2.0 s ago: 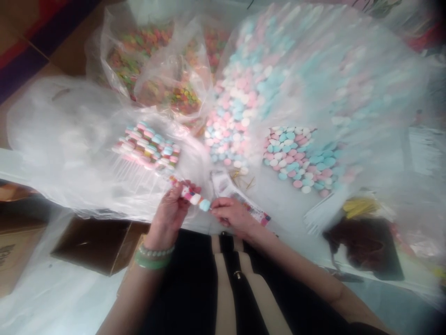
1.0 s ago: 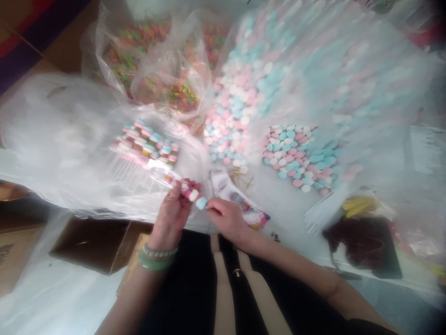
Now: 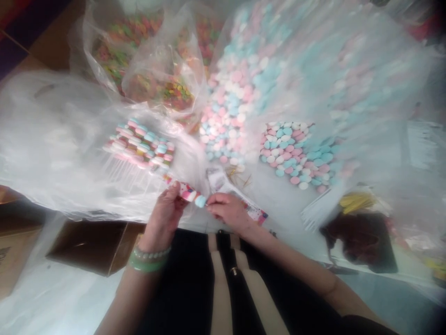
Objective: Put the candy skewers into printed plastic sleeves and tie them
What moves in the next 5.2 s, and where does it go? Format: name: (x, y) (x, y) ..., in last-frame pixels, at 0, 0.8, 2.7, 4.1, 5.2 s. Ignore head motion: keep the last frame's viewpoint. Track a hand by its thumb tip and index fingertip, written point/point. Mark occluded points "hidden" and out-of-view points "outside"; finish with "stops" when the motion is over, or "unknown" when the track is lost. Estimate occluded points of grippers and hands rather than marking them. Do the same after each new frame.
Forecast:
clear printed plastic sleeve: (174, 184) (177, 183) (181, 181) (185, 186) (177, 185)
left hand: (178, 181)/(180, 186) (182, 180)/(190, 186) (188, 183)/(191, 184) (181, 179)/(188, 179) (177, 175)/(193, 179)
right hand: (209, 209)/(208, 209) (207, 206)/(204, 210) (210, 205)/(195, 192) (210, 201)/(203, 193) (211, 205)/(205, 198)

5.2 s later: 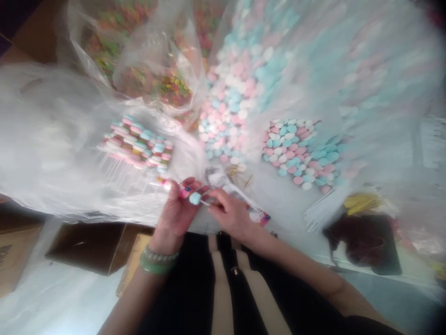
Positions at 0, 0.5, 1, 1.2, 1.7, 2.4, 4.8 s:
pastel candy skewer with blue end marshmallow: (181, 190) (175, 185) (184, 180) (179, 180) (175, 186) (192, 192) (225, 273)
clear printed plastic sleeve: (174, 186) (171, 182) (182, 179) (179, 180) (175, 186) (192, 192) (224, 271)
left hand: (175, 176)/(191, 180) (163, 174)/(180, 174) (194, 183)/(199, 184) (204, 193)/(199, 190) (204, 196)/(207, 195) (216, 205)/(217, 205) (206, 248)/(197, 255)
right hand: (210, 206)/(204, 199) (206, 207)/(205, 212) (206, 200)/(202, 204) (214, 205)/(205, 203) (212, 205)/(203, 209) (215, 204)/(217, 208) (210, 240)/(212, 245)

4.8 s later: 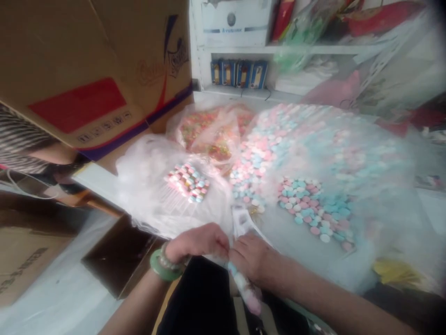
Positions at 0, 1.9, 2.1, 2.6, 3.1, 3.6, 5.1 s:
pink, yellow and blue candy skewer: (202, 191) (202, 191) (202, 191) (203, 193) (213, 196) (210, 201) (228, 207)
clear printed plastic sleeve: hidden (254, 243) (233, 231) (208, 225) (186, 220) (206, 216) (183, 215)
left hand: (232, 259)/(223, 265) (226, 246)/(226, 246) (241, 237)/(242, 233) unknown
right hand: (234, 257)/(235, 264) (266, 236)/(266, 241) (235, 225)/(235, 229) (197, 216)/(197, 220) (221, 212)/(222, 214) (216, 222)/(217, 223) (239, 225)/(239, 229)

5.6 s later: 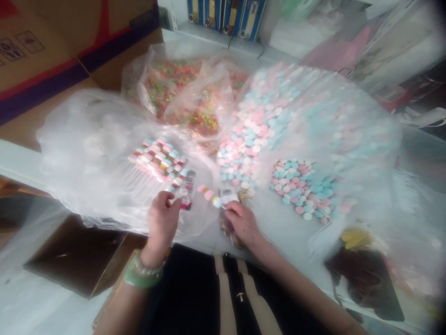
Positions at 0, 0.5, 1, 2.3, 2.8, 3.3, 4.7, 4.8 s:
pink, yellow and blue candy skewer: (210, 195) (219, 191) hidden (206, 206) (209, 210) (204, 214) (221, 190) (223, 188)
clear printed plastic sleeve: (187, 191) (193, 189) (200, 195) (205, 193) (205, 191) (202, 192) (208, 194) (215, 205)
left hand: (182, 200)/(177, 201) (207, 210)/(208, 211) (193, 195)/(196, 195) (197, 195)/(197, 189) (203, 201)/(203, 197) (198, 203)/(198, 199) (211, 192)/(213, 189) (217, 194)/(219, 191)

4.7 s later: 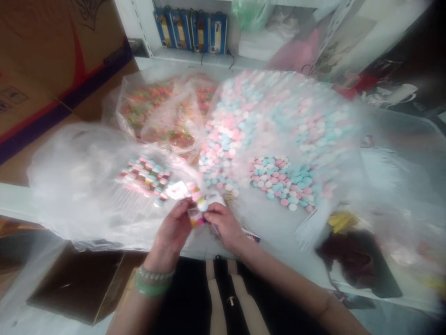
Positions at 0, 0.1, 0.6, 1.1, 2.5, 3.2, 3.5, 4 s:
pink, yellow and blue candy skewer: (198, 197) (200, 195) (196, 197) (197, 190) (202, 213) (202, 212) (204, 211) (200, 216)
clear printed plastic sleeve: (187, 203) (195, 212) (199, 216) (197, 213) (177, 206) (179, 206) (179, 206) (184, 208)
left hand: (189, 201)/(192, 198) (196, 202)/(199, 198) (202, 205)/(199, 206) (200, 204)/(198, 206) (174, 201)/(174, 202) (176, 201)/(176, 203) (177, 201)/(177, 203) (183, 202)/(184, 205)
right hand: (204, 214)/(207, 217) (206, 214)/(209, 217) (205, 214)/(206, 216) (205, 209)/(208, 212) (228, 226)/(227, 236) (227, 225)/(225, 232) (225, 226)/(224, 231) (223, 226)/(222, 235)

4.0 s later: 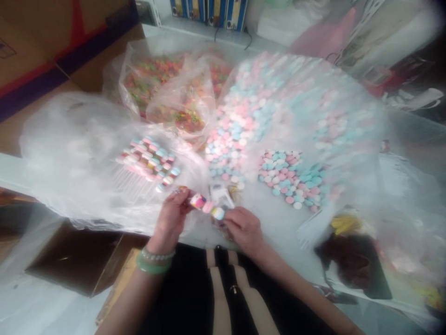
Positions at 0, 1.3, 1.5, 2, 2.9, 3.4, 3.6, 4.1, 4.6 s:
left hand: (187, 189)/(188, 192) (193, 187)/(200, 193) (191, 188)/(200, 192) (194, 189)/(201, 192) (190, 190)/(199, 193) (193, 187)/(201, 191) (193, 189)/(197, 187) (192, 192)/(197, 194) (192, 189)/(200, 191)
right hand: (227, 217)/(225, 226) (217, 225)/(219, 226) (216, 226)/(220, 225) (215, 223)/(217, 224) (216, 220)/(218, 221) (216, 218)/(217, 221) (217, 219)/(216, 219) (218, 220)/(217, 218) (216, 216)/(217, 223)

